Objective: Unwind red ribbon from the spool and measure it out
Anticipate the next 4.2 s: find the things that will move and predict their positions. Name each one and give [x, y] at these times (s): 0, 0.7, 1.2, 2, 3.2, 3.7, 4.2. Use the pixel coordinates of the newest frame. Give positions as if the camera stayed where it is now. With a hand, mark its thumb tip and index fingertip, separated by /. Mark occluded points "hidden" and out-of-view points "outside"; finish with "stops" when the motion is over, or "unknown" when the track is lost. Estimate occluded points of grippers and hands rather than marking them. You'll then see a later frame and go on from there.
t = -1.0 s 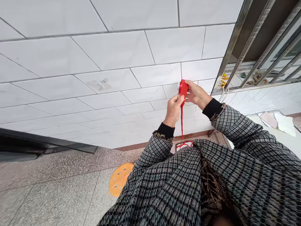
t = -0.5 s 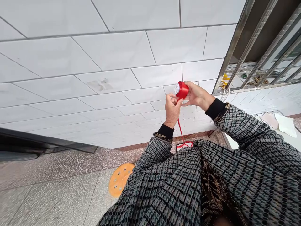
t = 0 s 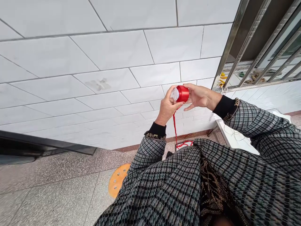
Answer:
red ribbon spool: [181, 94] [180, 90] [180, 95] [182, 82] [185, 80] [181, 85] [177, 89]
left hand: [184, 103]/[176, 86] [182, 101]/[172, 81] [184, 105]/[174, 87] [180, 92]/[174, 83] [188, 89]/[186, 93] [182, 95]/[170, 75] [182, 99]/[172, 81]
right hand: [179, 84]/[180, 89] [179, 84]/[181, 88] [178, 88]/[179, 91] [180, 83]/[182, 89] [186, 73]/[186, 77] [181, 78]/[182, 80] [177, 83]/[177, 88]

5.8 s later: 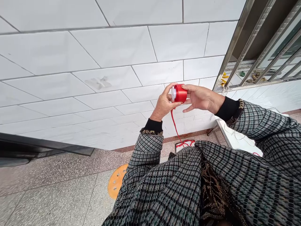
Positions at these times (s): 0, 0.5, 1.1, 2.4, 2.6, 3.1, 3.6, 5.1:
red ribbon spool: [179, 93] [186, 76] [184, 88] [186, 80] [185, 84] [187, 87] [186, 95] [189, 66]
left hand: [184, 104]/[177, 84] [187, 88]/[181, 85] [184, 97]/[176, 88] [184, 92]/[184, 96] [188, 93]/[186, 99] [188, 95]/[182, 102] [191, 105]/[183, 87] [191, 77]/[185, 79]
right hand: [178, 85]/[178, 89] [183, 73]/[186, 82] [185, 80]/[185, 83] [184, 74]/[187, 84] [184, 77]/[186, 83] [185, 79]/[187, 83] [183, 88]/[186, 91] [187, 69]/[190, 77]

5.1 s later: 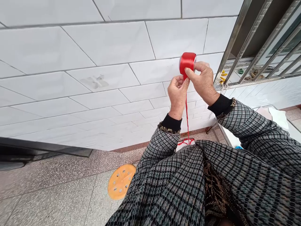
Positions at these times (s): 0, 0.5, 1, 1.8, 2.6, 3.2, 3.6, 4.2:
red ribbon spool: [188, 63] [188, 65] [189, 75] [187, 85] [181, 95] [182, 91] [183, 78] [183, 75]
left hand: [190, 76]/[184, 77] [193, 76]/[190, 80] [189, 85]/[189, 90] [188, 92]/[182, 99] [186, 106]/[176, 87] [185, 95]/[182, 90] [181, 90]/[183, 91] [186, 85]/[185, 88]
right hand: [186, 67]/[189, 76] [185, 66]/[189, 76] [188, 71]/[191, 77] [186, 79]/[187, 82] [177, 86]/[181, 91] [178, 91]/[186, 97] [182, 81]/[186, 84] [182, 78]/[188, 81]

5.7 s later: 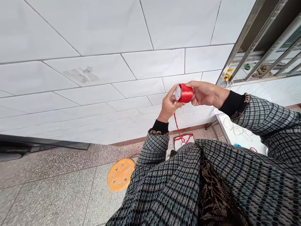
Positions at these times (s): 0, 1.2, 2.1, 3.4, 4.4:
red ribbon spool: [184, 94] [183, 85] [186, 77] [186, 89] [184, 92]
left hand: [186, 103]/[178, 85] [188, 93]/[179, 86] [190, 91]/[187, 93] [187, 99]/[174, 79] [189, 100]/[182, 87]
right hand: [182, 86]/[185, 88] [179, 85]/[186, 93] [180, 75]/[190, 81] [183, 83]/[189, 82] [178, 88]/[188, 95]

